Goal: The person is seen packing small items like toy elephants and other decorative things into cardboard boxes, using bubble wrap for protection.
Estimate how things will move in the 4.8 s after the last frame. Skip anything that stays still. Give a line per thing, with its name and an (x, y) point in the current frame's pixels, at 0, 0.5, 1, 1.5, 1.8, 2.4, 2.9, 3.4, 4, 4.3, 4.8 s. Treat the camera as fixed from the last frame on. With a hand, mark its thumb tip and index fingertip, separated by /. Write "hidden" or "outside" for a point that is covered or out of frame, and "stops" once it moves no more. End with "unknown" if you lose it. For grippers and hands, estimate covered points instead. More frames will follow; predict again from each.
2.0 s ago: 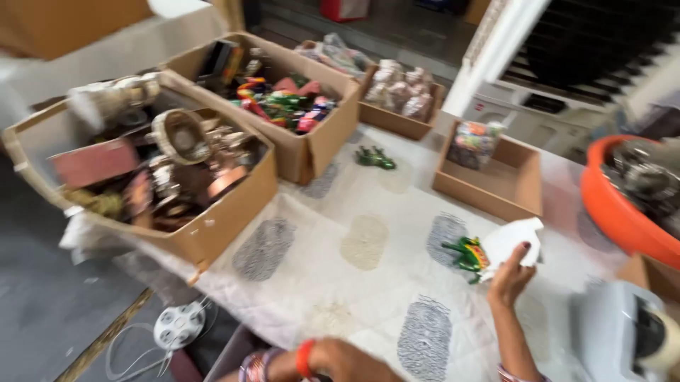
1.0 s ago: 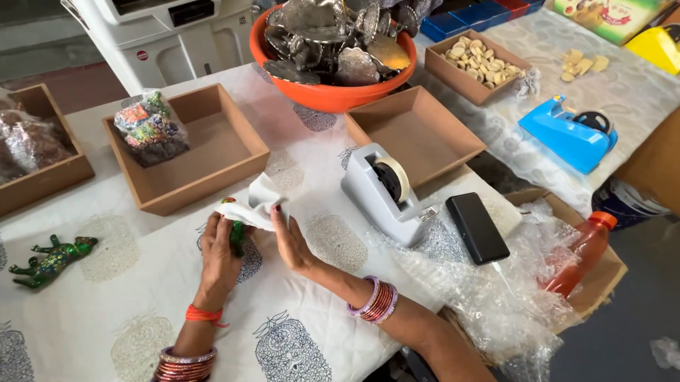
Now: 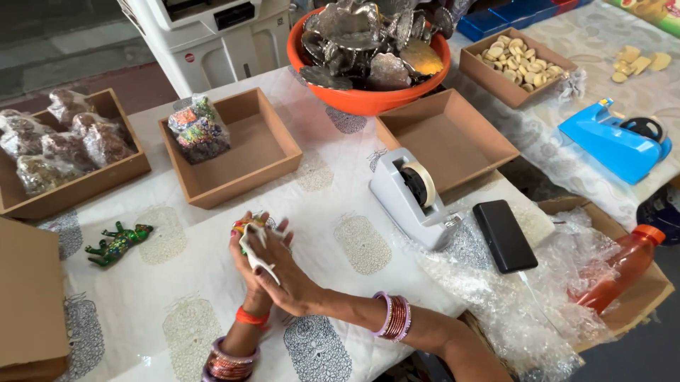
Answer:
green painted camel figurine with red and yellow saddle: (246, 227) (247, 250) (252, 250) (248, 242) stops
white wiping cloth: (255, 249) (200, 329) stops
small clear bubble wrap piece: hidden hidden hidden (585, 239) (583, 220) (622, 175) (403, 168) (245, 221) (259, 256) (265, 248) (263, 249)
left hand: (241, 236)/(255, 213) (263, 254)/(238, 227) (259, 260)/(242, 237) (230, 287)/(224, 270) (231, 287)/(226, 270) (239, 280)/(235, 264) (280, 270)/(271, 238) (223, 220)/(212, 210) (218, 227)/(200, 212) (240, 238)/(217, 219) (215, 237)/(214, 220)
right hand: (266, 257)/(266, 220) (417, 209)/(391, 184) (594, 274)/(587, 251) (599, 209)/(613, 212) (600, 188)/(604, 190) (636, 157)/(636, 155) (411, 159)/(401, 154) (272, 210)/(265, 176) (266, 204)/(264, 197) (279, 197)/(281, 185) (287, 200)/(280, 202)

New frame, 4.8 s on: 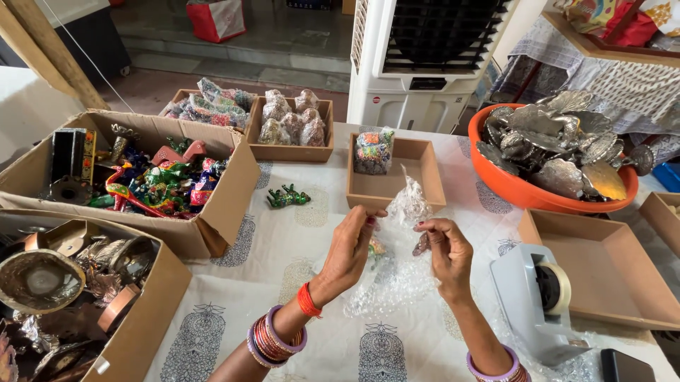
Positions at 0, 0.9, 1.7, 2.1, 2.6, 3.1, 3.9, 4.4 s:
small clear bubble wrap piece: (396, 255) (388, 247) (397, 254) (391, 253) (403, 250) (405, 270) (406, 277) (372, 289)
left hand: (374, 225)/(379, 213) (367, 205)/(365, 206) (404, 230)/(385, 205) (382, 209)/(374, 208) (377, 216)/(377, 211) (407, 245)/(406, 231) (398, 257)/(405, 247) (369, 251)/(369, 243)
right hand: (430, 229)/(424, 227) (428, 234)/(423, 222) (414, 232)/(428, 207) (406, 249)/(425, 211) (436, 263)/(440, 234) (418, 232)/(418, 225) (431, 226)/(427, 226) (462, 209)/(459, 211)

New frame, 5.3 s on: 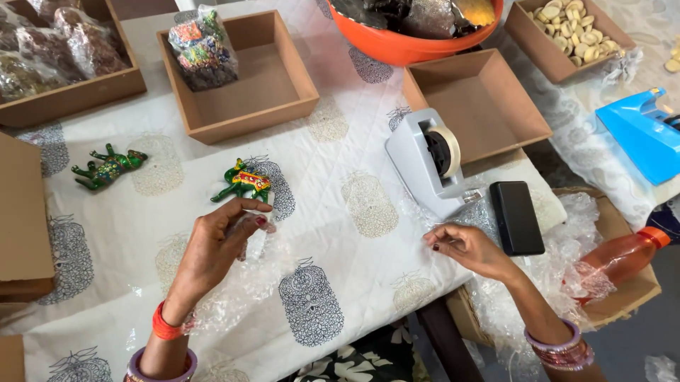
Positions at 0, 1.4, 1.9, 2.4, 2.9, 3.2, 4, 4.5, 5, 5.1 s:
small clear bubble wrap piece: (228, 292) (272, 271) (274, 248) (294, 266) (291, 261) (291, 264) (303, 268) (297, 275) (299, 263) (298, 263)
left hand: (258, 219)/(266, 209) (298, 238)/(288, 197) (269, 218)/(247, 180) (281, 217)/(275, 210) (278, 201)/(278, 202) (271, 200)/(274, 202) (282, 200)/(298, 214) (295, 204)/(300, 207) (278, 199)/(293, 212) (277, 199)/(293, 211)
right hand: (434, 250)/(427, 247) (362, 229)/(349, 189) (311, 216)/(302, 201) (305, 215)/(299, 197) (305, 199)/(300, 191) (306, 189)/(302, 181) (315, 194)/(316, 177) (304, 225)/(306, 208) (313, 210)/(316, 199) (313, 210)/(315, 198)

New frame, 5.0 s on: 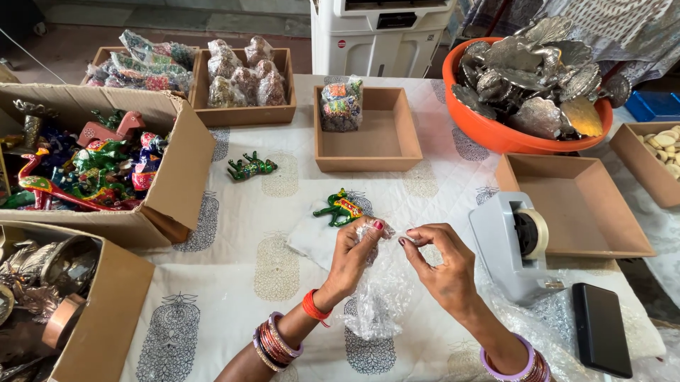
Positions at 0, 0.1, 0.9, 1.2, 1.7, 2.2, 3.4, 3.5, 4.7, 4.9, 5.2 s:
small clear bubble wrap piece: (380, 284) (379, 284) (381, 284) (386, 288) (383, 289) (378, 289) (367, 300) (367, 301) (366, 316) (369, 320) (369, 321)
left hand: (378, 226)/(385, 240) (377, 225)/(385, 240) (400, 253)/(385, 233) (400, 251)/(387, 229) (401, 252)/(388, 227) (401, 258)/(383, 233) (403, 287)/(394, 251) (403, 287)/(395, 253) (403, 286)/(392, 259) (404, 287)/(394, 262) (404, 290)/(397, 266)
right hand: (405, 243)/(413, 233) (405, 243)/(413, 233) (411, 252)/(412, 235) (417, 253)/(410, 240) (416, 248)/(411, 239) (416, 252)/(411, 245) (427, 235)/(425, 237) (430, 232)/(427, 233) (506, 339)/(500, 329) (498, 368)/(489, 358) outside/(503, 348)

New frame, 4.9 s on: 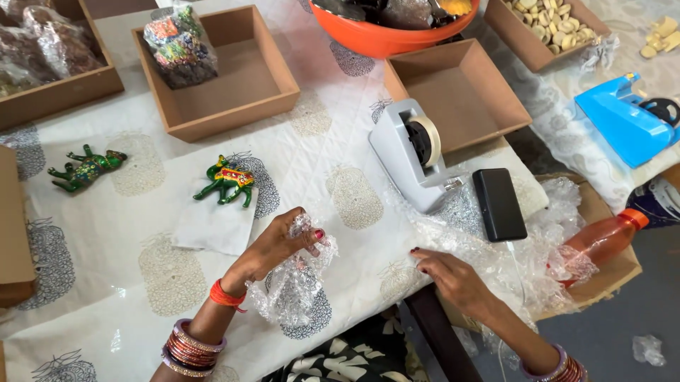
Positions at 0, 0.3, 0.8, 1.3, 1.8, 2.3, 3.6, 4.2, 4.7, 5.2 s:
small clear bubble wrap piece: (295, 279) (297, 279) (299, 281) (293, 286) (298, 287) (301, 288) (301, 277) (285, 253) (284, 222) (265, 226)
left hand: (319, 236)/(307, 210) (321, 238)/(310, 212) (317, 238)/(303, 216) (315, 242)/(305, 221) (315, 245)/(304, 225) (314, 247)/(301, 227) (310, 231)/(314, 223) (272, 209)/(265, 199) (246, 200)/(251, 209) (229, 196)/(219, 193)
right hand: (426, 267)/(417, 262) (422, 294)/(423, 253) (457, 248)/(446, 224) (446, 260)/(439, 241) (436, 258)/(439, 238) (442, 271)/(434, 262) (433, 235)/(417, 229) (285, 219)/(288, 200) (287, 164)/(286, 162) (274, 166)/(284, 160)

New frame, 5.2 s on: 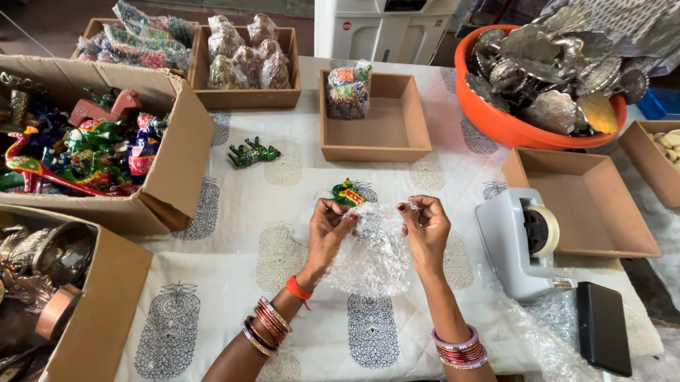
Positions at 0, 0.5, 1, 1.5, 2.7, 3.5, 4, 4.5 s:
small clear bubble wrap piece: (371, 253) (374, 256) (377, 260) (362, 267) (364, 260) (364, 263) (359, 271) (355, 271)
left hand: (352, 216)/(346, 211) (355, 222)/(365, 204) (365, 228)/(366, 213) (357, 237)/(363, 225) (368, 232)/(369, 229) (357, 222)/(356, 222) (352, 217)/(351, 217) (362, 227)/(359, 217)
right hand: (400, 206)/(407, 204) (406, 208)/(420, 207) (398, 214)/(405, 209) (370, 237)/(379, 221) (386, 227)/(396, 209) (376, 232)/(385, 217) (383, 228)/(387, 221) (376, 232)/(376, 218)

